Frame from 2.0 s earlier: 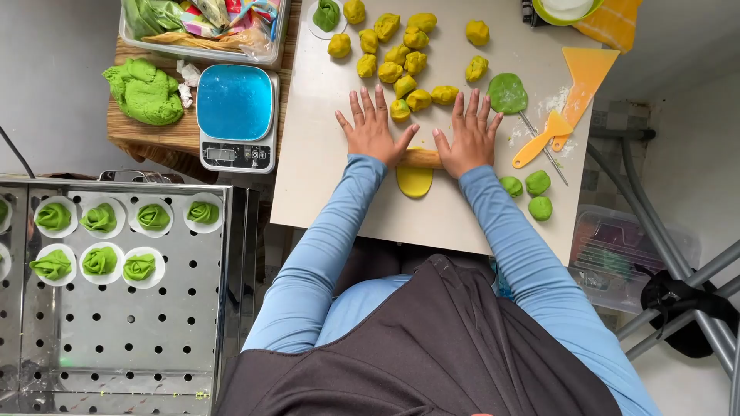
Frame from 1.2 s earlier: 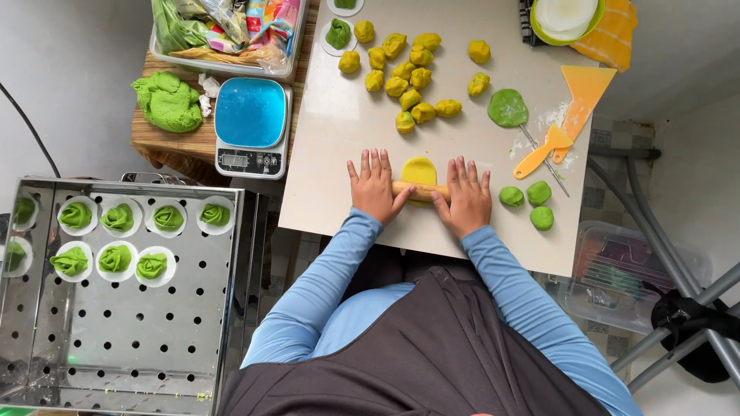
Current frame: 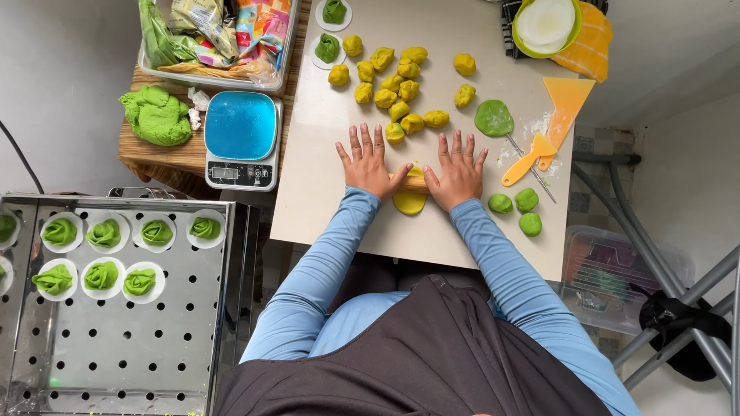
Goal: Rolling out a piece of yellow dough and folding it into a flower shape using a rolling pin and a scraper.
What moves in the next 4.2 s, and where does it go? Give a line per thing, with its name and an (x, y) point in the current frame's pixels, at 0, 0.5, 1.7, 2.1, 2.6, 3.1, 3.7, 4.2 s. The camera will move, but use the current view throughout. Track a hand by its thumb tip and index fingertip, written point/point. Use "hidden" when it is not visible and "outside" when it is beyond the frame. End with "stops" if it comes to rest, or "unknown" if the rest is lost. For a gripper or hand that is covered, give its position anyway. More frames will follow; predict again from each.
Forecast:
wooden rolling pin: (414, 183) (412, 194) (432, 183) (464, 170) (457, 173) (451, 170) (451, 172) (386, 199)
left hand: (410, 166)/(379, 126) (408, 186)/(382, 148) (366, 182)/(355, 157) (417, 175)/(419, 153) (414, 191)/(414, 183) (399, 211)/(380, 178) (393, 191)/(376, 161) (356, 180)/(351, 174)
right hand: (425, 169)/(442, 134) (424, 188)/(434, 157) (447, 211)/(463, 187) (469, 206)/(484, 181) (463, 208)/(477, 181) (459, 207)/(474, 181) (460, 205)/(474, 181) (405, 220)/(411, 195)

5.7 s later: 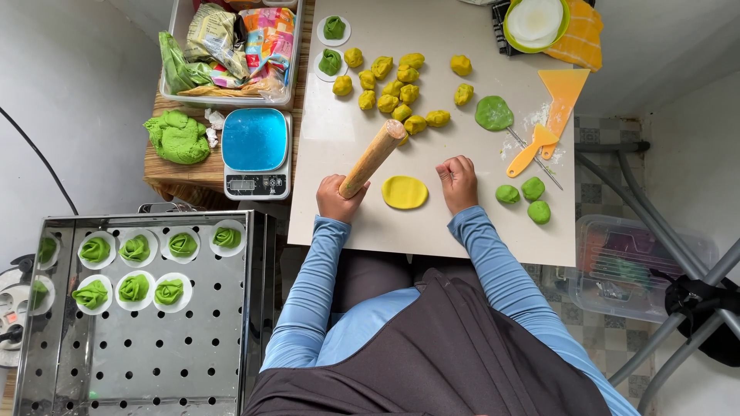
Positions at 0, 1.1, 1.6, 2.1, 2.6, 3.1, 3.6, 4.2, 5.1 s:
wooden rolling pin: (370, 161) (400, 187) (409, 188) (405, 196) (405, 197) (405, 174) (404, 176) (407, 200) (404, 172)
left hand: (367, 184)/(350, 191) (388, 201)/(363, 189) (393, 165)/(380, 141) (387, 176)/(371, 147) (386, 185)/(370, 152) (386, 137)/(363, 110) (383, 139)/(357, 118) (381, 191)/(365, 164) (382, 146)/(358, 118)
right hand: (438, 165)/(446, 174) (425, 170)/(438, 174) (433, 171)/(429, 156) (430, 185)/(422, 157) (428, 188)/(424, 161) (427, 147)/(435, 111) (422, 153)/(436, 118) (422, 198)/(433, 167) (420, 153)/(435, 118)

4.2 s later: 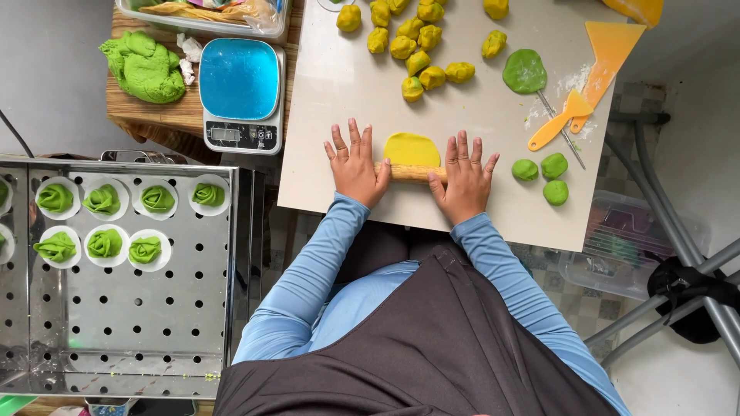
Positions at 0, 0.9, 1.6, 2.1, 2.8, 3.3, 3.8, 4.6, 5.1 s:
wooden rolling pin: (414, 173) (415, 141) (417, 184) (419, 164) (445, 142) (473, 131) (489, 120) stops
left hand: (386, 161)/(370, 127) (391, 107)/(366, 68) (393, 192)/(366, 160) (397, 153)/(373, 119) (419, 194)/(367, 142) (422, 189)/(382, 134) (415, 154)/(399, 119) (421, 149)/(417, 149) (403, 180)/(389, 149)
right hand: (432, 173)/(449, 138) (435, 120)/(459, 78) (423, 207)/(448, 175) (430, 166)/(450, 132) (458, 176)/(475, 153) (494, 167)/(481, 153) (493, 167)/(490, 152) stops

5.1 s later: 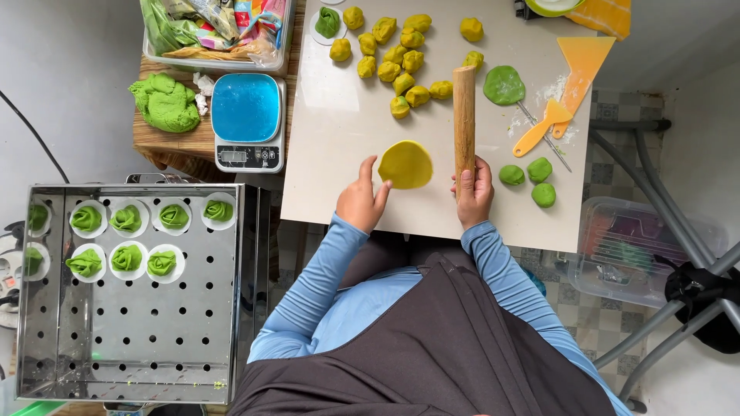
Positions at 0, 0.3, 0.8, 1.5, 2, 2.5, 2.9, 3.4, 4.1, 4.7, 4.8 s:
wooden rolling pin: (465, 129) (463, 127) (461, 128) (460, 129) (460, 130) (409, 181) (408, 166) (407, 140) (402, 168) (402, 161) (402, 170)
left hand: (388, 185)/(374, 158) (408, 207)/(383, 169) (411, 202)/(382, 164) (418, 213)/(397, 174) (432, 223)/(417, 181) (391, 164)/(366, 129) (397, 152)/(373, 118) (390, 95)/(357, 65) (394, 167)/(364, 131) (396, 161)/(373, 124) (392, 188)/(376, 151)
right hand: (471, 171)/(470, 158) (469, 170)/(469, 157) (468, 169)/(468, 156) (467, 170)/(467, 157) (465, 170)/(466, 158) (420, 192)/(418, 173) (414, 164)/(432, 116) (414, 98)/(432, 62) (417, 163)/(436, 125) (415, 151)/(434, 117) (419, 172)/(431, 140)

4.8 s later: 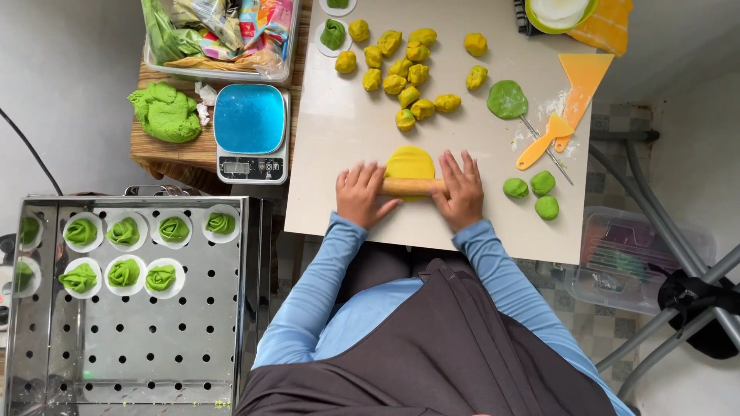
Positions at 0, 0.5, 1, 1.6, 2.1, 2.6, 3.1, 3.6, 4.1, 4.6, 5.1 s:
wooden rolling pin: (409, 186) (368, 151) (337, 144) (334, 145) (334, 145) (331, 153) stops
small orange scraper: (545, 141) (545, 141) (545, 141) (543, 142) (535, 147) (484, 145) (413, 140) (421, 140) (443, 147) (445, 142) (447, 141)
left hand: (399, 204)/(384, 167) (355, 185)/(337, 171) (343, 200)/(347, 193) (352, 197)/(351, 199) (353, 198)/(348, 202) (383, 165)/(384, 153) (362, 150)/(369, 128) (411, 178)/(400, 134) (417, 178)/(409, 139) stops
right hand: (428, 189)/(441, 157) (443, 184)/(448, 166) (444, 182)/(445, 168) (543, 162)/(526, 153) (526, 151)/(534, 148) (487, 136)/(496, 127) (413, 138)/(417, 136) (419, 140)/(425, 133) (439, 150)/(442, 148) stops

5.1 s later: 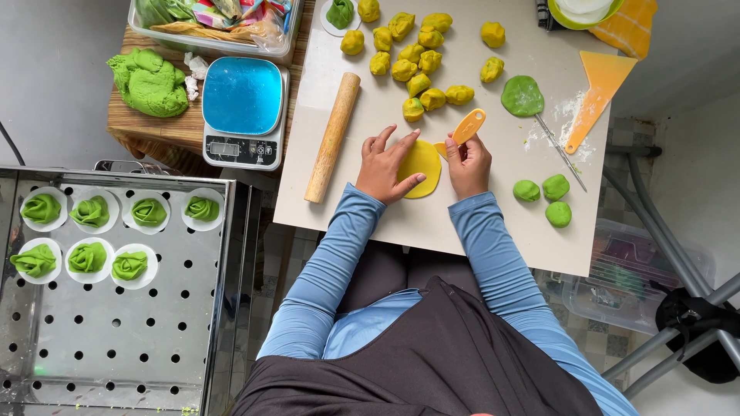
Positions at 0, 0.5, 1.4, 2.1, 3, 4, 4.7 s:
left hand: (423, 174)/(418, 132) (424, 175)/(420, 132) (442, 197)/(435, 150) (446, 197)/(432, 143) (443, 189)/(421, 136) stops

